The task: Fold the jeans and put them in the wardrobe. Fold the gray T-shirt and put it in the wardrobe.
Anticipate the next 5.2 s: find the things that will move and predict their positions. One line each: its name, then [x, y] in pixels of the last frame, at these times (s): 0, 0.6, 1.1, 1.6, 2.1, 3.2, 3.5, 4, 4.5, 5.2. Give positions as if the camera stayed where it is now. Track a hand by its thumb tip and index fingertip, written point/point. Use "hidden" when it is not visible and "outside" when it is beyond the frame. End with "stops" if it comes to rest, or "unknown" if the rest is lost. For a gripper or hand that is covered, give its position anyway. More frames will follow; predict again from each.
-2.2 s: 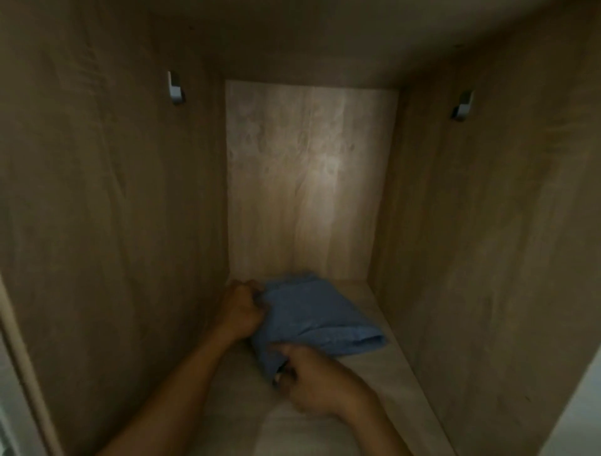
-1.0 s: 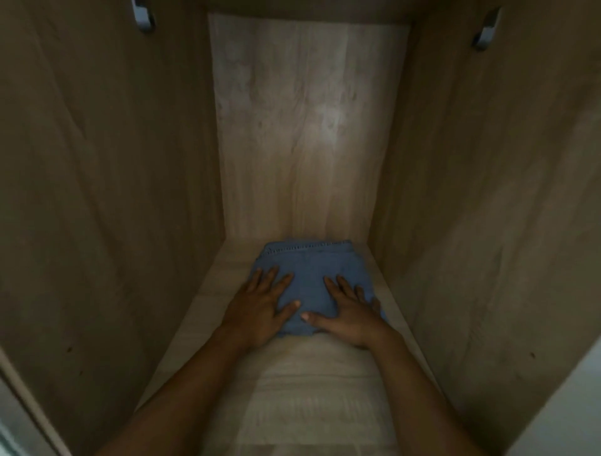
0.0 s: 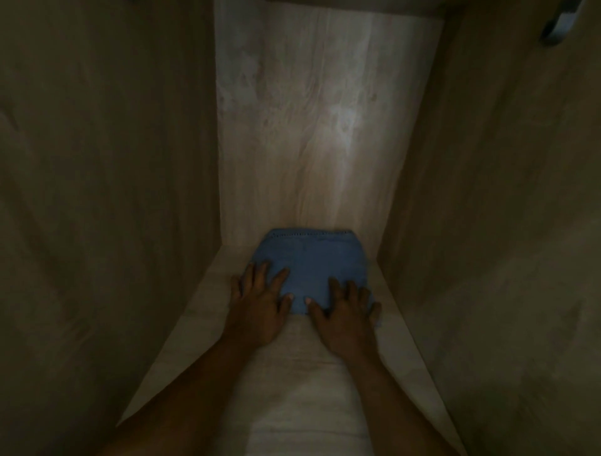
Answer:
left hand: [292, 294]/[286, 272] [273, 332]/[264, 296] outside unknown
right hand: [310, 295]/[332, 277] [302, 316]/[315, 303] outside unknown

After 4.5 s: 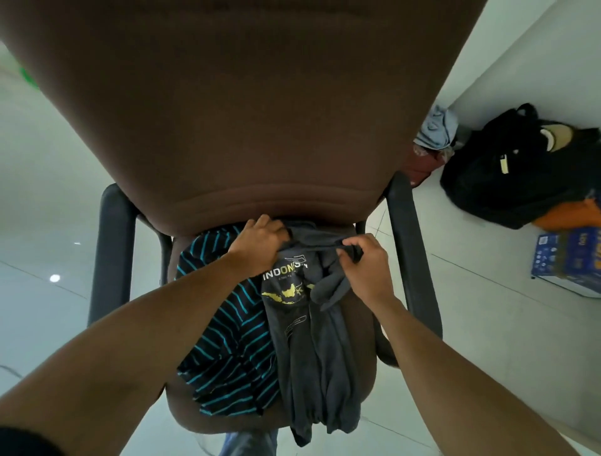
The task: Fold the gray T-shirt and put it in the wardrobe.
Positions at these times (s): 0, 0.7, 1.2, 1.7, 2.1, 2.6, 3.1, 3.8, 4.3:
gray Indonesia T-shirt: [310, 320] outside hidden hidden hidden hidden hidden hidden hidden
left hand: [278, 250]/[287, 235] outside/[421, 420] unknown
right hand: [345, 250]/[344, 243] outside/[434, 437] unknown

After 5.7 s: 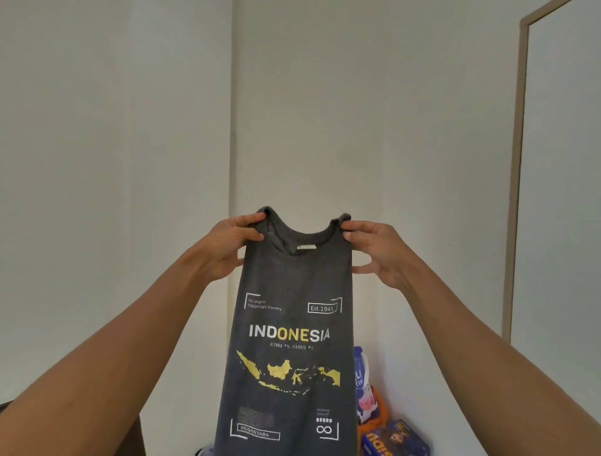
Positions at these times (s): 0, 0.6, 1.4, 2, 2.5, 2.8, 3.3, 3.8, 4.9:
gray Indonesia T-shirt: [291, 348] [281, 375] outside outside outside outside outside outside outside
left hand: [262, 238]/[269, 219] [241, 257]/[252, 255] [133, 384]/[149, 380] [63, 446]/[84, 444] outside outside outside outside outside
right hand: [345, 235]/[339, 227] [322, 243]/[309, 248] [211, 360]/[202, 365] [140, 410]/[132, 418] outside outside outside outside outside

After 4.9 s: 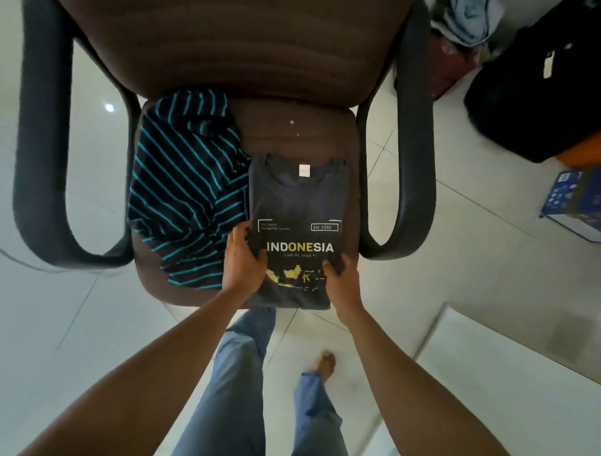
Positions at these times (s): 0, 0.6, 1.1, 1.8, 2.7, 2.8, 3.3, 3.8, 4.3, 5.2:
gray Indonesia T-shirt: [297, 235] [299, 241] [297, 244] [297, 243] [295, 241] [295, 241] [302, 286] outside outside hidden
left hand: [262, 252]/[252, 227] [252, 302]/[256, 293] [250, 305]/[249, 298] [248, 287]/[239, 282] [269, 270]/[266, 249] [271, 270]/[265, 247] [274, 302]/[272, 265] outside unknown
right hand: [323, 259]/[334, 254] [313, 293]/[324, 281] [331, 301]/[335, 301] [326, 287]/[342, 273] [308, 267]/[334, 242] [310, 265]/[341, 232] [319, 315]/[337, 290] outside unknown

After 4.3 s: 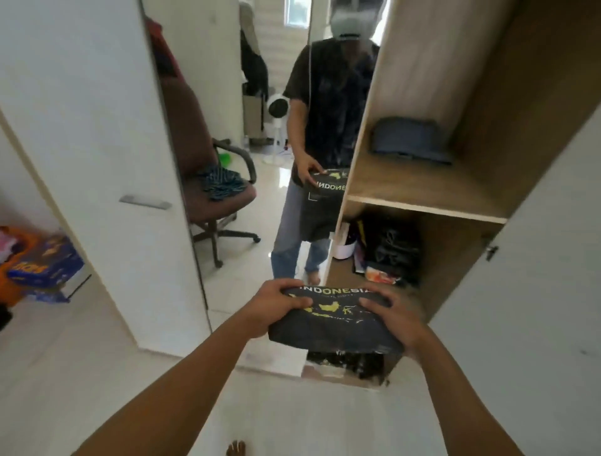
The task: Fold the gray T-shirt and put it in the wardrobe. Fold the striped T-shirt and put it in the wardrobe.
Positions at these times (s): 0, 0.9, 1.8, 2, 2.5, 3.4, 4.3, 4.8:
gray Indonesia T-shirt: [333, 317] [444, 142] [419, 184] [416, 187] [426, 179] [426, 179] hidden hidden
left hand: [315, 301]/[309, 285] [432, 134]/[423, 115] [402, 157]/[399, 140] [400, 163]/[390, 144] [430, 179]/[412, 170] [366, 220]/[345, 208] outside outside
right hand: [359, 300]/[359, 287] [472, 137]/[479, 117] [446, 160]/[445, 146] [440, 165]/[444, 149] [435, 182]/[437, 172] [385, 211]/[382, 199] outside outside

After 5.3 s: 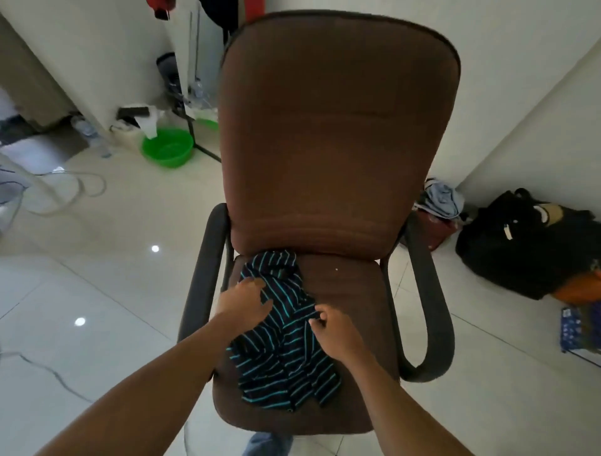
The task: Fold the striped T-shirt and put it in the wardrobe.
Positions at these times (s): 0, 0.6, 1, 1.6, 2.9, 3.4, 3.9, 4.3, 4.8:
black and teal striped T-shirt: [280, 334] [280, 334] [274, 326] [272, 328] [299, 305] [413, 351] hidden hidden hidden
left hand: [272, 297]/[266, 284] [276, 273]/[295, 254] [272, 265]/[291, 254] [267, 269]/[281, 265] [276, 230]/[286, 228] [317, 215]/[341, 208] unknown
right hand: [311, 317]/[315, 306] [294, 290]/[296, 281] [294, 282]/[293, 280] [291, 302]/[285, 289] [349, 273]/[339, 266] [506, 267]/[491, 257] unknown

